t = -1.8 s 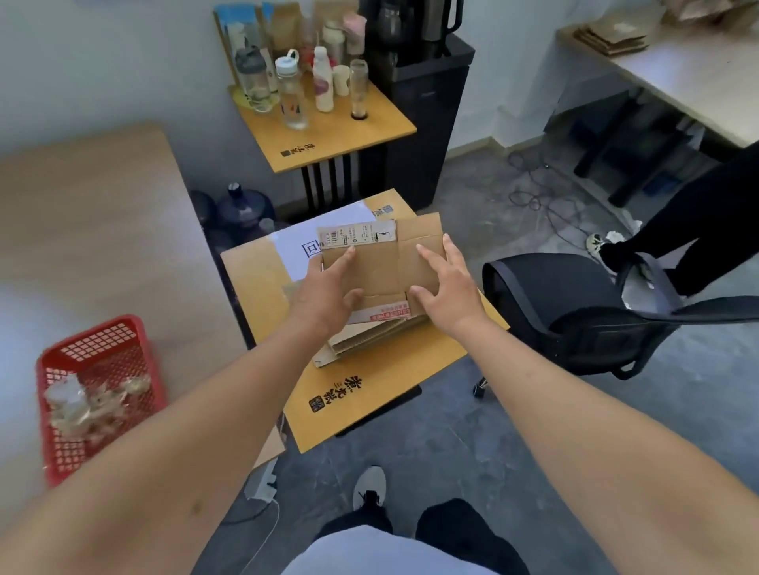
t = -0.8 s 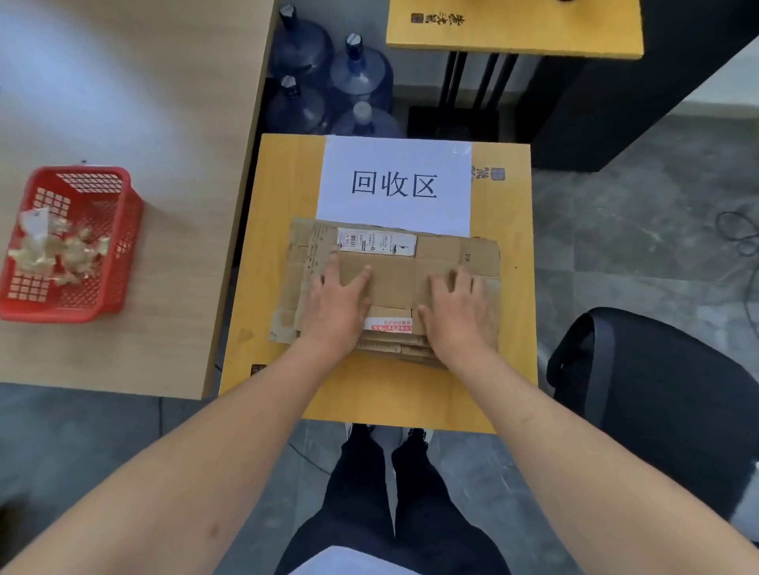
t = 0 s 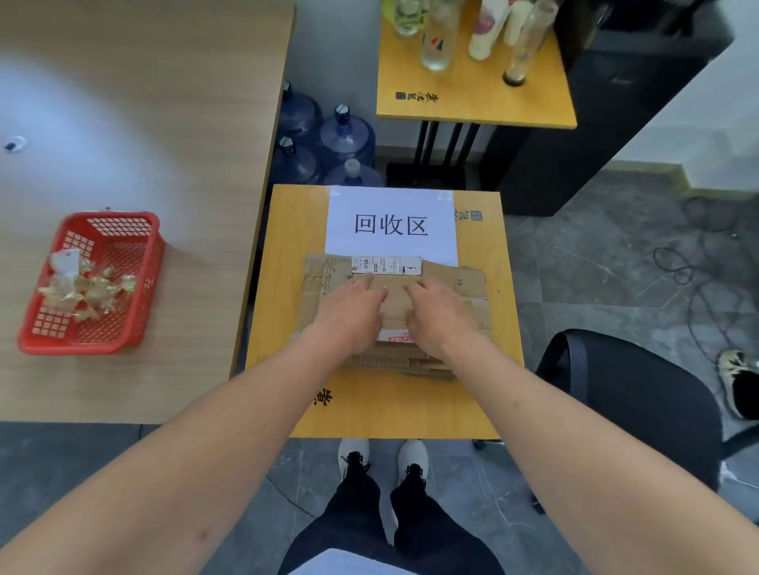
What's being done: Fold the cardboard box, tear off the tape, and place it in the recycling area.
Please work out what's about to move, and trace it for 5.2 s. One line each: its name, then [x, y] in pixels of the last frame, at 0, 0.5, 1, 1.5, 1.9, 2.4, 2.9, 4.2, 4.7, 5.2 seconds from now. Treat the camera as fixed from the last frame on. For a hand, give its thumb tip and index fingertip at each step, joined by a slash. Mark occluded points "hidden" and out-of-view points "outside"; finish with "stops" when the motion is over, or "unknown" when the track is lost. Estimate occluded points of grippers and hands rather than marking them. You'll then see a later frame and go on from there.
left hand: [377, 313]/[385, 282] [292, 254]/[275, 211] outside outside outside outside outside outside outside outside
right hand: [413, 311]/[409, 290] [327, 245]/[341, 216] outside outside outside outside outside outside outside outside

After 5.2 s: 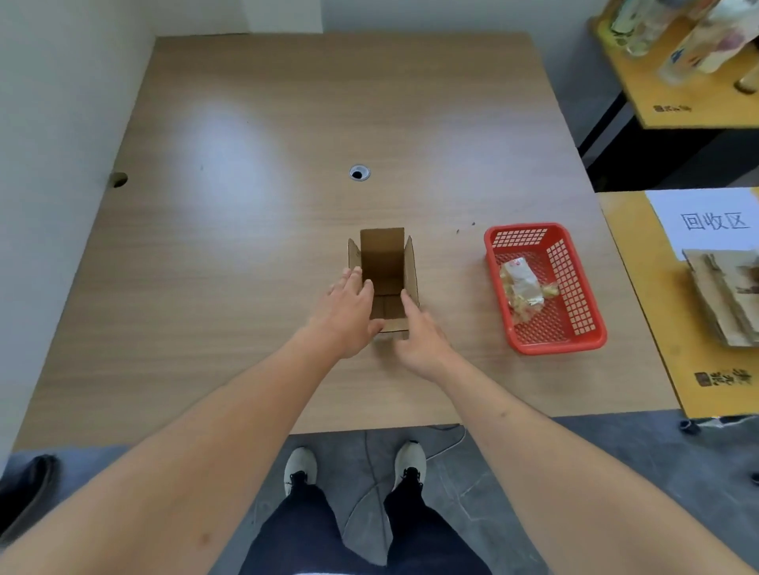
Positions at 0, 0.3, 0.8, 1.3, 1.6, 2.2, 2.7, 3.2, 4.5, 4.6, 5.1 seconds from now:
small cardboard box with red-and-white tape: [383, 282] [385, 287] [391, 288] [341, 278] [344, 306] [357, 314] [349, 309] [347, 305] [341, 299] stops
left hand: [384, 317]/[366, 274] [381, 325]/[352, 274] [376, 329]/[359, 276] [295, 286]/[295, 253] [328, 288]/[335, 258] [375, 305]/[360, 273] [369, 313]/[367, 274] [359, 313]/[368, 272] [364, 282]/[368, 281] [365, 284]/[365, 281] [368, 289]/[368, 280]
right hand: [394, 337]/[402, 291] [400, 290]/[416, 271] [376, 317]/[388, 291] [358, 282]/[353, 290] [382, 299]/[361, 298] [382, 317]/[385, 314] [401, 317]/[400, 321] [390, 284]/[389, 284] [377, 293]/[381, 279] [373, 294]/[377, 289] [377, 296]/[378, 288]

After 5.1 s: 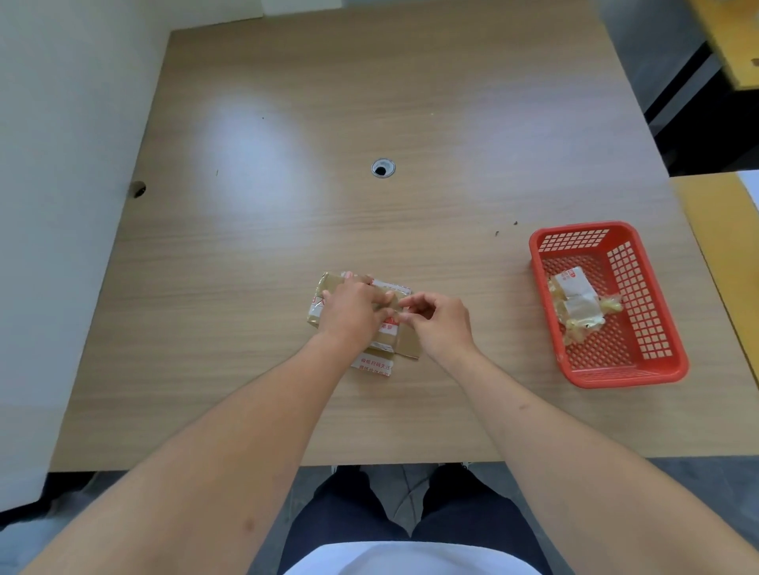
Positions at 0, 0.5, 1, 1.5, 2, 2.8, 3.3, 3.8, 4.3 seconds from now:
small cardboard box with red-and-white tape: [362, 319] [363, 319] [362, 319] [365, 319] [363, 318] [358, 320] [422, 314] [432, 340] [427, 343]
small scrap of clear tape: hidden hidden hidden hidden [406, 292] [409, 309] [547, 277] [577, 316] hidden
left hand: [392, 308]/[392, 298] [390, 308]/[391, 295] [390, 307]/[391, 294] [389, 308]/[394, 295] [391, 310]/[394, 297] [369, 326]/[377, 291] [450, 312]/[445, 284] [445, 301]/[423, 305] [409, 334]/[425, 305]
right hand: [401, 317]/[402, 309] [433, 291]/[419, 287] [410, 308]/[416, 292] [414, 297]/[415, 298] [401, 292]/[413, 291] [403, 313]/[409, 303] [549, 280]/[546, 273] [582, 317]/[584, 311] [446, 337]/[451, 313]

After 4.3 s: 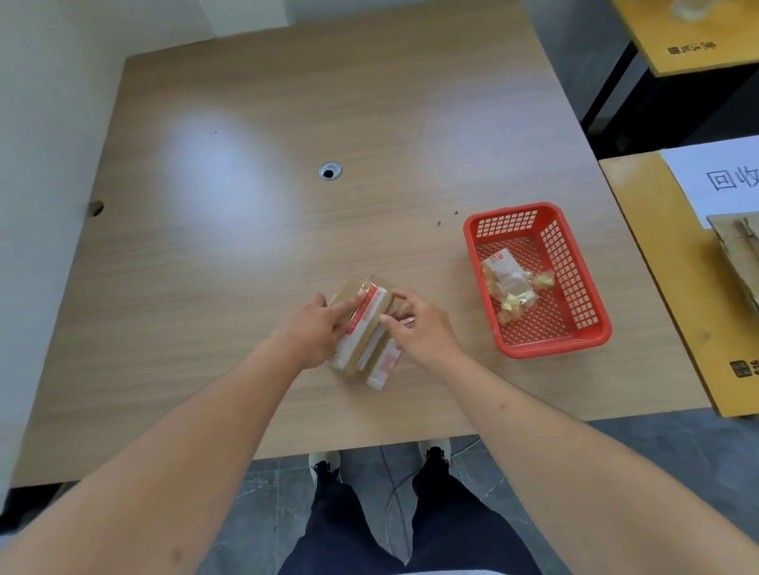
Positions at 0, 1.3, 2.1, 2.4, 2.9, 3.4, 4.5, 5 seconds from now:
small cardboard box with red-and-white tape: [365, 328] [338, 311] [328, 310] stops
left hand: [349, 321]/[363, 293] [357, 310]/[335, 275] stops
right hand: [381, 320]/[386, 298] [369, 333]/[375, 325] [388, 305]/[380, 301] [368, 305]/[369, 298] [368, 315]/[368, 308] [384, 295]/[387, 295] [385, 290]/[386, 293] [371, 301]/[368, 281]

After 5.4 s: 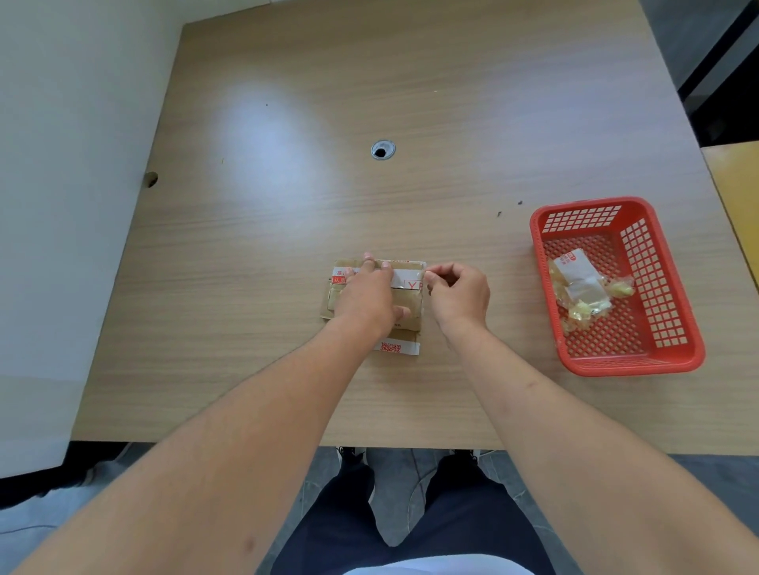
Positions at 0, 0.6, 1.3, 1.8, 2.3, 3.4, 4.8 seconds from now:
small cardboard box with red-and-white tape: [375, 301] [376, 301] [376, 300] [374, 300] [375, 294] [370, 286] [378, 278]
left hand: [406, 311]/[385, 262] [404, 310]/[384, 262] [405, 312]/[386, 263] [405, 309]/[386, 259] [391, 313]/[389, 259] [370, 312]/[384, 260] [384, 304]/[397, 268]
right hand: [428, 277]/[426, 278] [413, 285]/[418, 273] [414, 277]/[415, 267] [422, 268]/[422, 269] [427, 268]/[430, 266] [417, 282]/[424, 268] [412, 276]/[414, 265]

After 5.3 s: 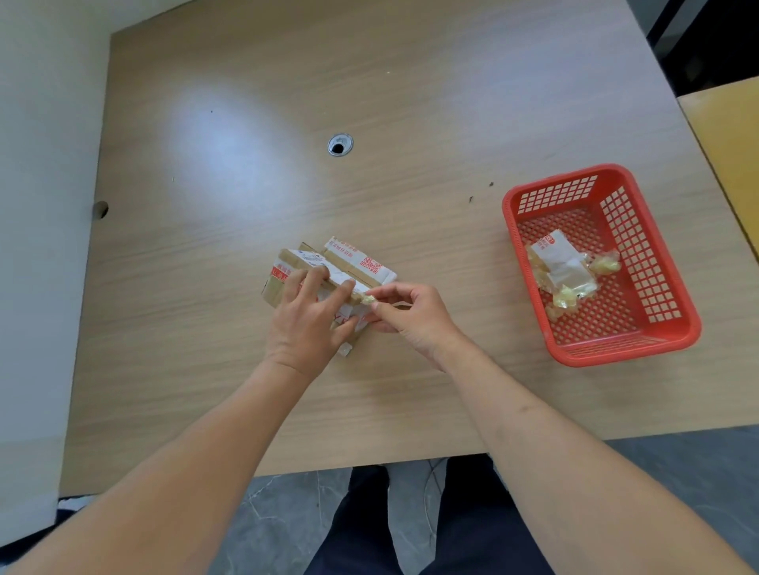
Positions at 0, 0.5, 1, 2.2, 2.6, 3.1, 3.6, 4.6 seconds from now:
small cardboard box with red-and-white tape: [327, 292] [315, 300] [313, 298] [380, 313] [385, 317] stops
crumpled scrap of yellowish tape: [369, 300] [357, 297] [364, 296] [481, 267] [567, 274] [541, 263] hidden hidden
left hand: [354, 317]/[345, 286] [356, 306]/[350, 292] [356, 302]/[349, 294] [392, 296]/[411, 254] [378, 294]/[372, 269] [397, 314]/[375, 260] [397, 316]/[373, 255] [386, 326]/[372, 267]
right hand: [373, 307]/[370, 300] [360, 303]/[360, 293] [370, 297]/[361, 299] [463, 265]/[478, 269] [570, 273]/[571, 274] [538, 270]/[543, 259] [428, 317]/[426, 297] [429, 327]/[422, 318]

